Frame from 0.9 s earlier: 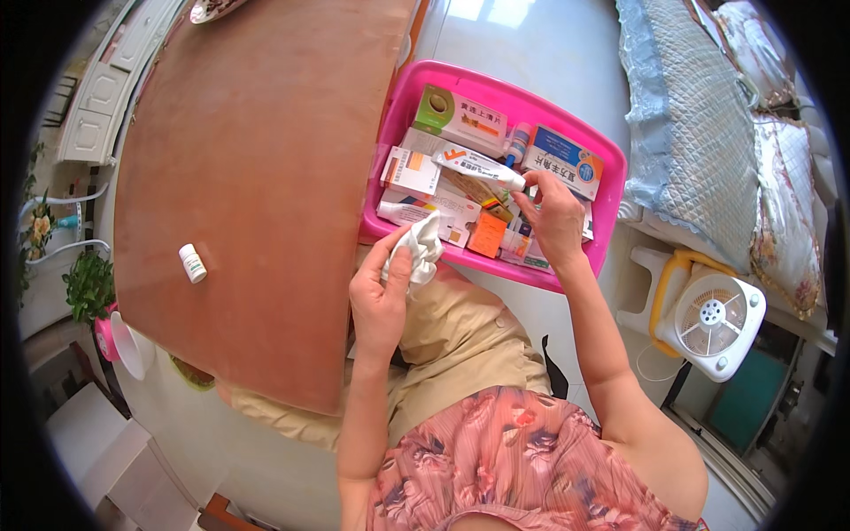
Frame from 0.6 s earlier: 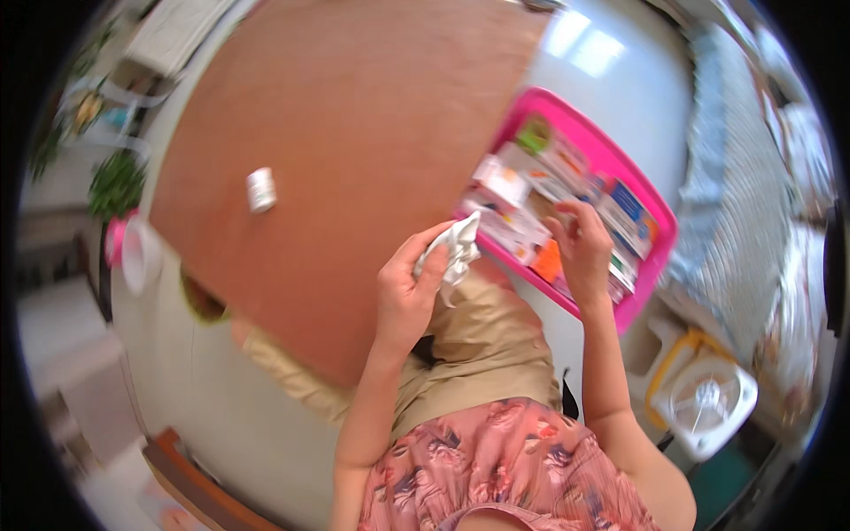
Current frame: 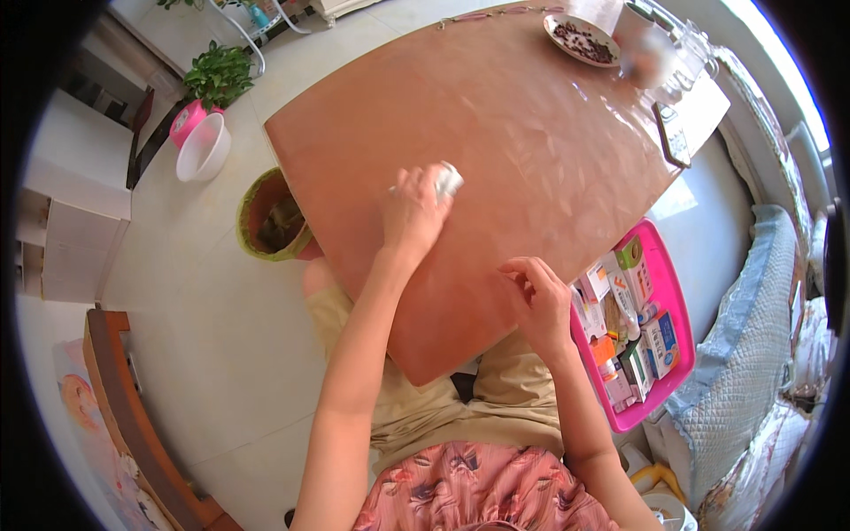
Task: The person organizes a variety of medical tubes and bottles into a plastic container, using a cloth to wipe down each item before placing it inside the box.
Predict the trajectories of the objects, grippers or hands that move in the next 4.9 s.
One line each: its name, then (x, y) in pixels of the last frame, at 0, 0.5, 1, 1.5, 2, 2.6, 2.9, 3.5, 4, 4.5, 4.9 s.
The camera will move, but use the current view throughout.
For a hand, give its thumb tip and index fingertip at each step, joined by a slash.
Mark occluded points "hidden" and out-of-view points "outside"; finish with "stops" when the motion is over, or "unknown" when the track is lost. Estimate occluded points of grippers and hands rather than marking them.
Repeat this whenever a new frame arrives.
white cloth: (446, 179) (447, 267) (476, 287) (482, 302) (477, 324) (504, 350) (484, 376) (471, 403) (494, 455) (534, 473) (502, 465)
small white pill bottle: (464, 243) (494, 298) (498, 312) (503, 328) (495, 340) (526, 349) (508, 369) hidden hidden hidden (521, 460)
left hand: (453, 202)/(445, 174) (470, 288)/(461, 263) (484, 312)/(489, 296) (482, 319)/(476, 297) (477, 328)/(483, 315) (508, 368)/(501, 344) (491, 393)/(480, 375) (485, 428)/(468, 410) (500, 465)/(488, 453) (531, 489)/(518, 459) (515, 479)/(512, 458)
right hand: (511, 281)/(511, 268) (499, 308)/(507, 287) (495, 317)/(509, 295) (494, 331)/(511, 314) (498, 354)/(512, 327) (519, 351)/(522, 348) (501, 374)/(511, 369) (477, 404)/(489, 394) (501, 458)/(512, 427) (539, 460)/(540, 443) (525, 471)/(516, 460)

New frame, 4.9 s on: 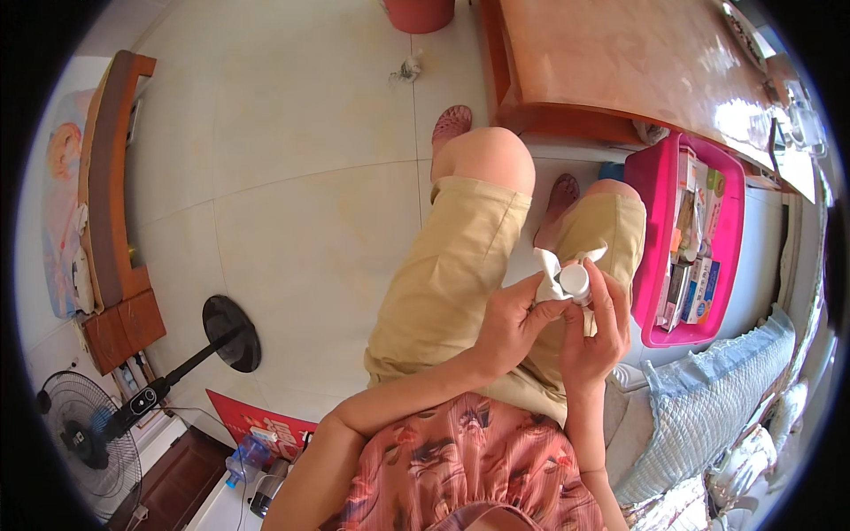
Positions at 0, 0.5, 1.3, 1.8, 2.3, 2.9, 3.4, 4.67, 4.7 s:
white cloth: (552, 275) (576, 268) (587, 269) (574, 264) (593, 281) (599, 289) (576, 296) (665, 219) (669, 215)
small white pill bottle: (575, 281) (578, 292) (582, 309) (573, 301) (583, 321) (594, 304) (599, 322) (676, 238) (677, 232)
left hand: (563, 301)/(567, 273) (583, 290)/(580, 271) (584, 291)/(591, 258) (539, 274)/(556, 262) (572, 278)/(585, 264) (597, 318)/(592, 296) (586, 317)/(585, 293) (674, 213)/(670, 196) (676, 209)/(672, 197)
right hand: (574, 301)/(586, 265) (557, 307)/(583, 291) (600, 320)/(567, 307) (570, 321)/(598, 301) (578, 338)/(602, 312) (589, 332)/(582, 307) (590, 338)/(613, 307) (677, 251)/(682, 249) (677, 245)/(682, 244)

